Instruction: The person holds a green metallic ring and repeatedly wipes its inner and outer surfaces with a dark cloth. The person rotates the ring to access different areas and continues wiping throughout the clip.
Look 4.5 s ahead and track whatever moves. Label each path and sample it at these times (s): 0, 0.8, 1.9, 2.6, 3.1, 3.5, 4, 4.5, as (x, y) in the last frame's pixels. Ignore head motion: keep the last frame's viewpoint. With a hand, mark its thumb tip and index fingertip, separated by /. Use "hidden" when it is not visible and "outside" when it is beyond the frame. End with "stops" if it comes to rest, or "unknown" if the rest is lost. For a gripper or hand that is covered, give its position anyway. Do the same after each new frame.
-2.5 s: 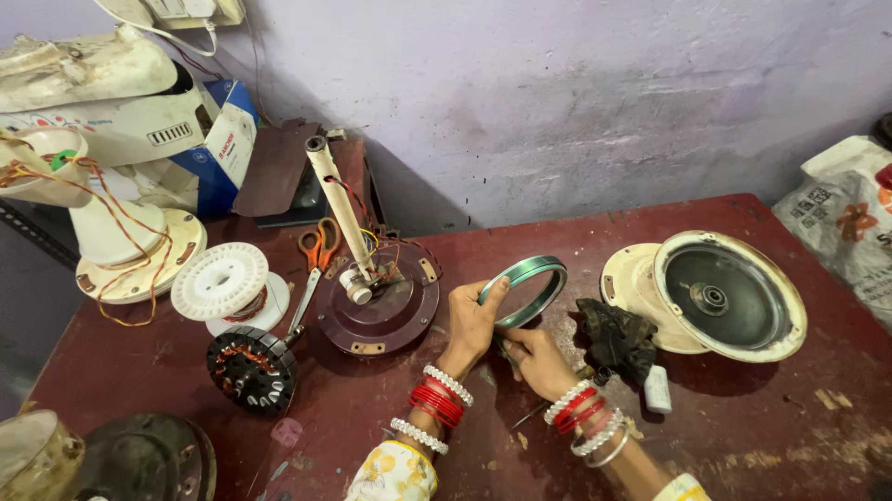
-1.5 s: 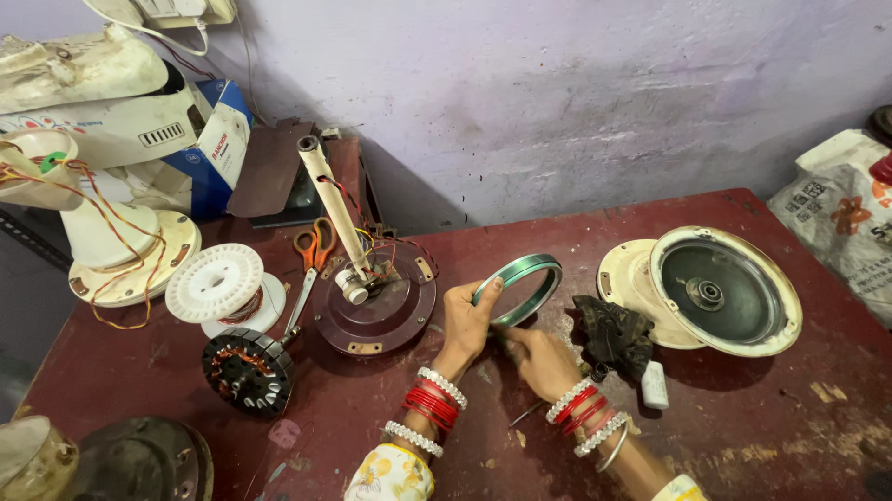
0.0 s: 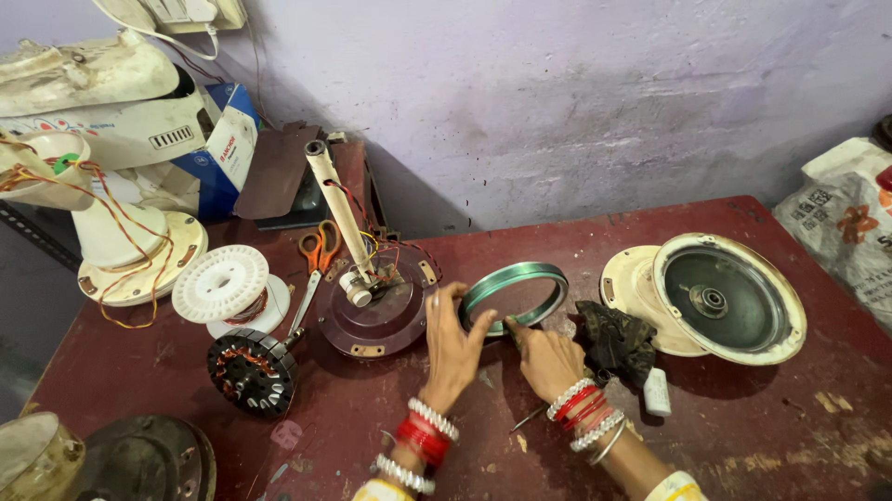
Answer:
left hand: (492, 312)/(465, 291) (481, 324)/(473, 316) (482, 323)/(473, 312) (481, 323)/(473, 313) (483, 326)/(464, 299) (483, 324)/(474, 310) (484, 325)/(459, 306) (483, 326)/(476, 315)

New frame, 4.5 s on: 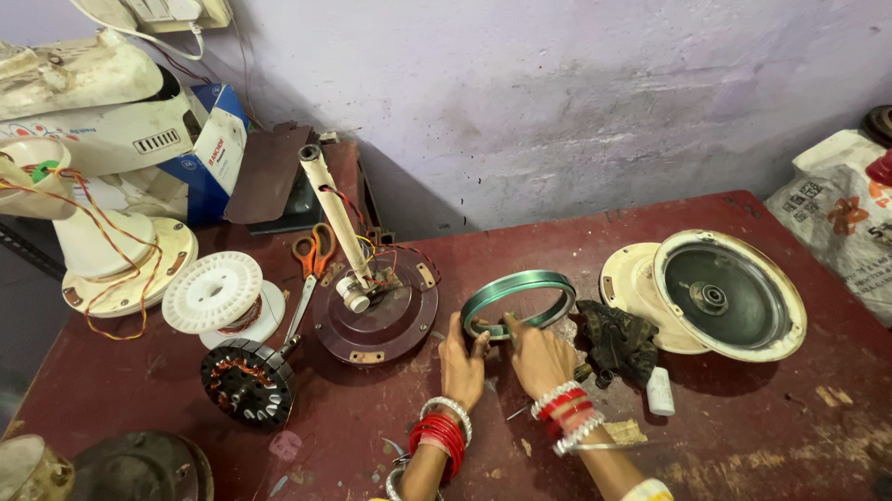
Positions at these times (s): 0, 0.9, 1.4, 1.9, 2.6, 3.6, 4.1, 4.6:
left hand: (486, 333)/(479, 323) (486, 333)/(478, 323) (483, 333)/(476, 325) (485, 335)/(477, 326) (488, 337)/(480, 329) (496, 348)/(477, 316) (490, 339)/(471, 319) (490, 335)/(477, 314)
right hand: (527, 342)/(511, 315) (518, 335)/(521, 331) (526, 350)/(513, 325) (532, 354)/(516, 326) (529, 342)/(513, 317) (527, 345)/(511, 317) (535, 353)/(517, 323) (539, 356)/(519, 326)

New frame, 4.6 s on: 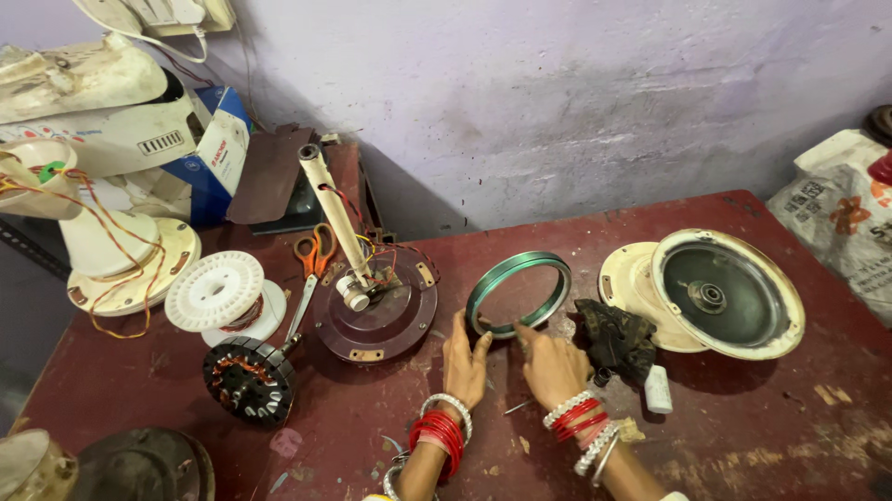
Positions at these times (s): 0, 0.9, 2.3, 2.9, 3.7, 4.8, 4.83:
green metallic ring: (519, 294) (528, 297) (527, 310) stops
green sandpaper strip: (517, 327) (533, 318) (507, 329) (514, 328) (506, 332) (508, 336) (518, 331)
right hand: (537, 354)/(517, 324) (550, 348)/(533, 317) (526, 350)/(508, 317) (537, 355)/(517, 325) (518, 351)/(509, 325) (526, 352)/(513, 332) (536, 350)/(522, 326)

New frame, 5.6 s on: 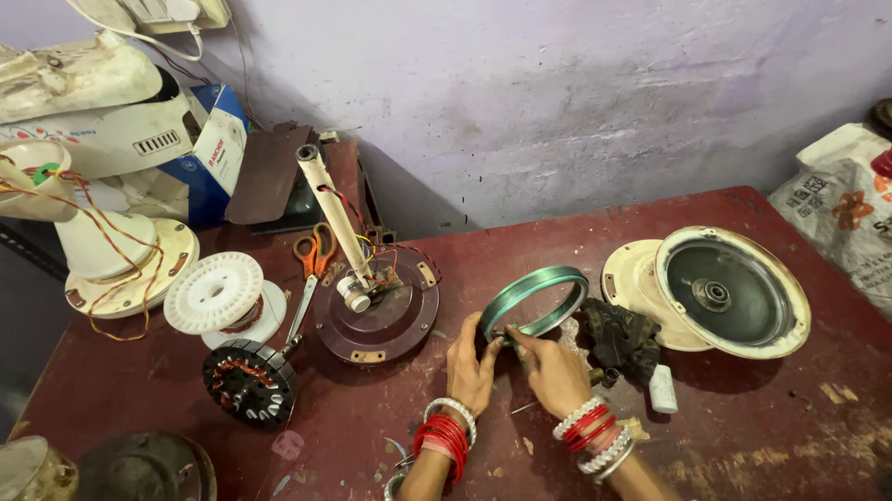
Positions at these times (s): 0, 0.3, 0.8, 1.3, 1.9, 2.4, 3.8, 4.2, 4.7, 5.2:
green sandpaper strip: (511, 334) (517, 330) (512, 333) (512, 332) (531, 321) (523, 338) (540, 384) (544, 365) (542, 352) (533, 325)
right hand: (529, 351)/(512, 325) (537, 352)/(520, 327) (526, 348)/(513, 327) (527, 344)/(515, 321) (545, 350)/(526, 312) (541, 355)/(522, 329) (566, 378)/(534, 363) (527, 375)/(551, 340) (547, 342)/(546, 324) (541, 348)/(533, 321)

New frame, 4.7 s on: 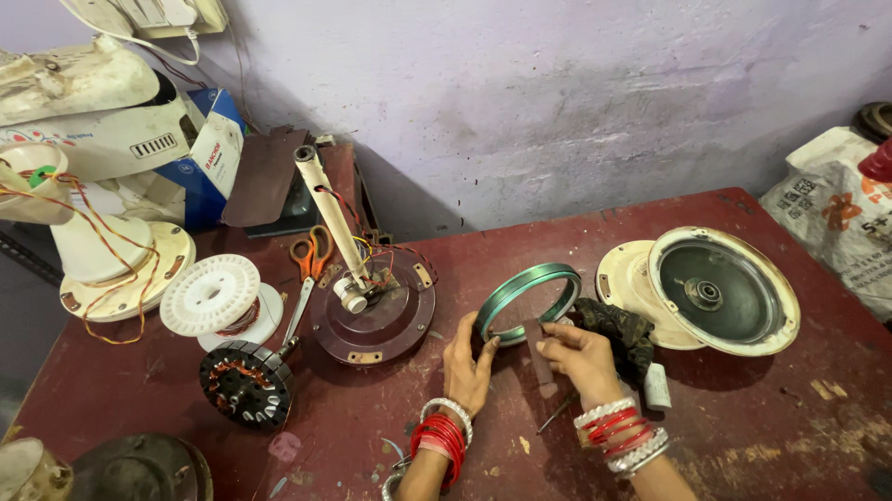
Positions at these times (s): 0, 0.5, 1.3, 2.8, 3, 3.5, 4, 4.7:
green sandpaper strip: (538, 354) (529, 327) (526, 326) (539, 321) (514, 339) (520, 326) (519, 322) (533, 326)
right hand: (543, 344)/(542, 326) (537, 349)/(529, 323) (535, 353)/(535, 339) (555, 349)/(535, 311) (533, 358)/(515, 334) (539, 362)/(521, 324) (537, 356)/(519, 319) (560, 358)/(534, 320)

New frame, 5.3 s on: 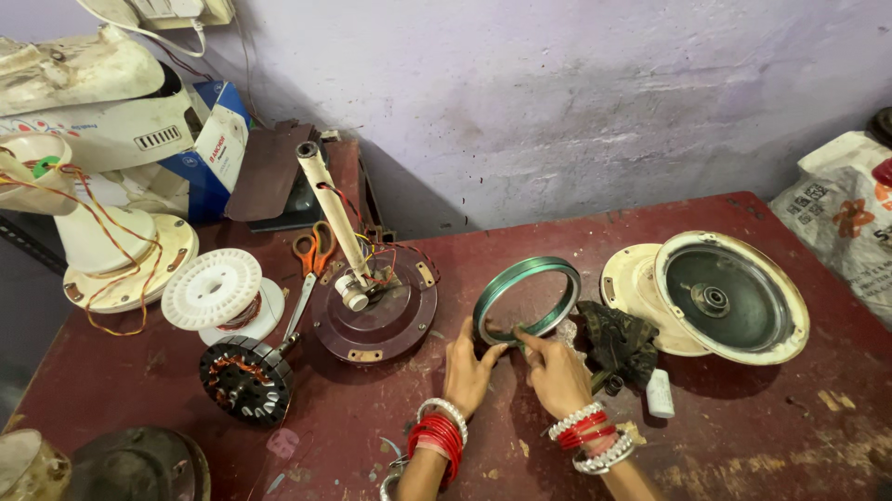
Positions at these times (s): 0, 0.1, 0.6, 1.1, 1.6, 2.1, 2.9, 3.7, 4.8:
green metallic ring: (527, 301) (525, 299) (541, 321) (535, 310) stops
green sandpaper strip: (520, 334) (518, 338) (523, 333) (524, 328) (525, 381) (528, 402) stops
dark cloth: (617, 344) (617, 344) (617, 344) (617, 344) (617, 344) (611, 329) (540, 336) (572, 330) (584, 339)
left hand: (503, 347)/(490, 325) (503, 342)/(466, 313) (502, 347)/(495, 325) (501, 346)/(493, 323) (503, 347)/(493, 321) (504, 348)/(491, 323) (504, 351)/(495, 325) (507, 349)/(494, 323) (499, 338)/(486, 317)
right hand: (534, 354)/(520, 331) (528, 354)/(517, 331) (535, 355)/(522, 332) (540, 358)/(525, 326) (556, 394)/(546, 336) (597, 345)/(603, 310) (553, 358)/(531, 328) (586, 353)/(565, 319) (598, 364)/(580, 334)

